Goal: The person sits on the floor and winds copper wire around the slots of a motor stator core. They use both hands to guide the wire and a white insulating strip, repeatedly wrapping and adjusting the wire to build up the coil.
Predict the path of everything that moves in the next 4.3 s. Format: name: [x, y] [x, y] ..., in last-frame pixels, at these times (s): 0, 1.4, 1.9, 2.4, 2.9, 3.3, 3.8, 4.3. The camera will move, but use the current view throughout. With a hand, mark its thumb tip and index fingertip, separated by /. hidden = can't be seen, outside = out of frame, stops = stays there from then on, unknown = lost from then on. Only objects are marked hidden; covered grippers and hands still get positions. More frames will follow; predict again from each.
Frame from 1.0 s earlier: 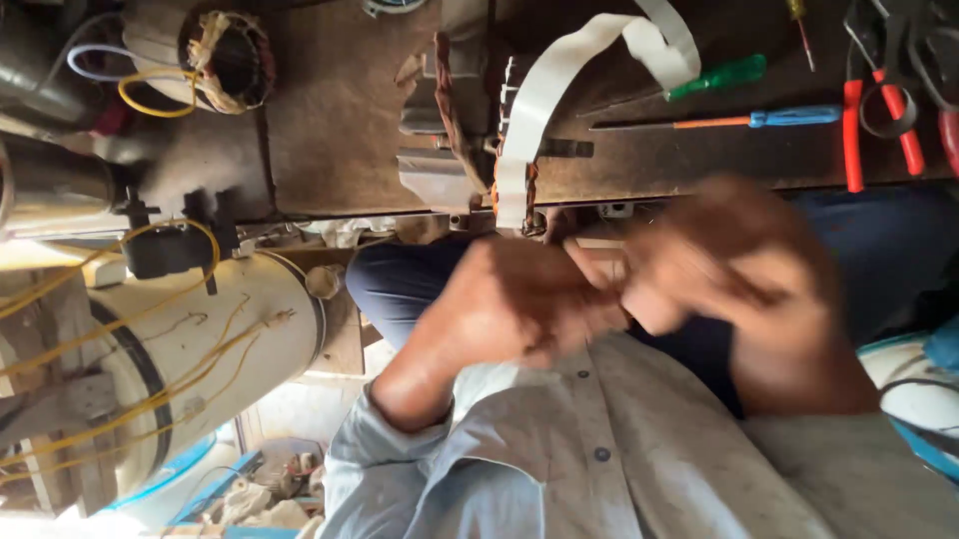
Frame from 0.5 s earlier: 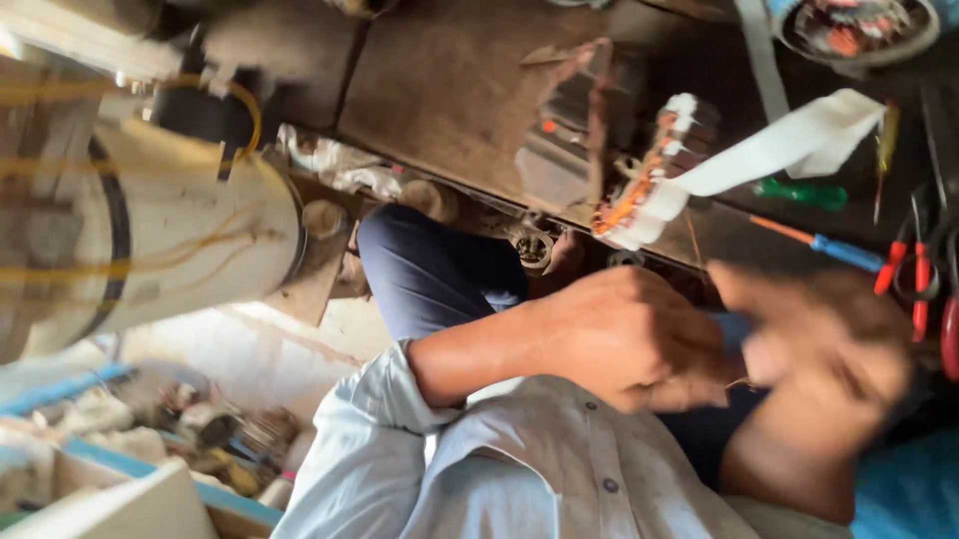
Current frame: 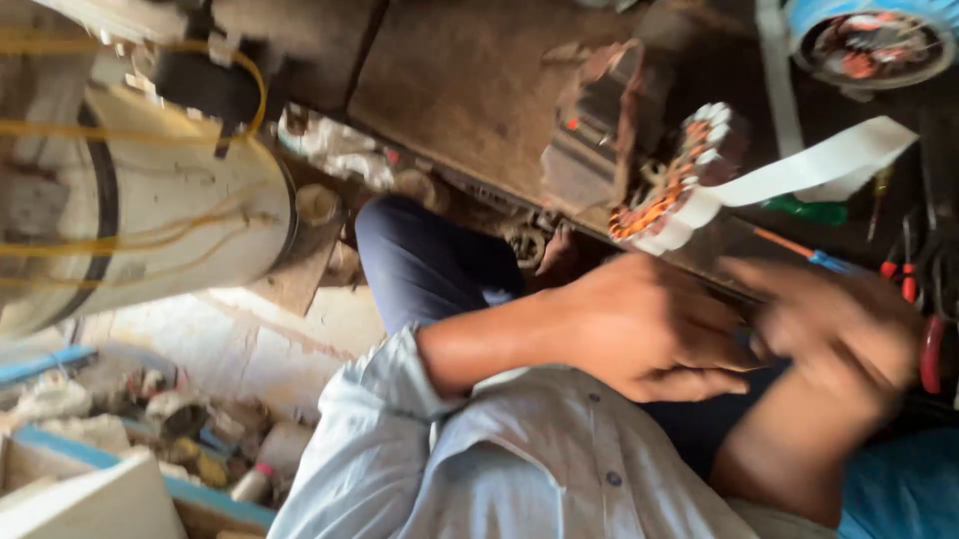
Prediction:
thin copper wire with orange guide sleeve: [749, 352] [662, 283] [641, 266] [688, 212] [696, 214] [670, 261] [685, 218] [689, 214]
left hand: [696, 346]/[718, 322] [675, 318]/[645, 306] [620, 233]/[597, 250] [644, 226]/[624, 238] [662, 208]/[654, 202] [654, 271]/[647, 267] [673, 221]/[649, 234] [644, 195]/[629, 203]
right hand: [782, 285]/[764, 264] [718, 300]/[703, 290] [705, 268]/[686, 262] [715, 234]/[699, 222] [717, 238]/[703, 231] [703, 254]/[692, 249] [696, 243]/[691, 233] [709, 244]/[698, 237]

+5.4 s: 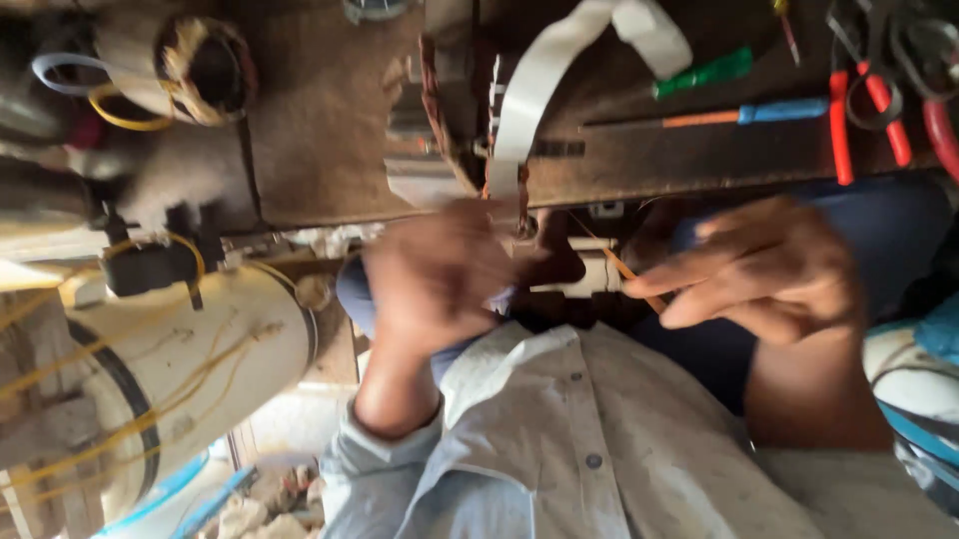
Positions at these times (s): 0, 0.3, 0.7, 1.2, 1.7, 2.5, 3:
thin copper wire with orange guide sleeve: [611, 258] [538, 160] [528, 174] [538, 163] [540, 167] [529, 215] [536, 188]
left hand: [527, 253]/[512, 260] [465, 173]/[458, 182] [475, 210]/[476, 212] [489, 175]/[483, 180] [478, 168]/[472, 180] [477, 219]/[455, 229] [524, 235]/[514, 232]
right hand: [674, 258]/[647, 266] [586, 181]/[574, 191] [577, 183]/[561, 184] [570, 172]/[557, 175] [603, 189]/[585, 196] [585, 196]/[566, 203] [590, 191]/[570, 200]

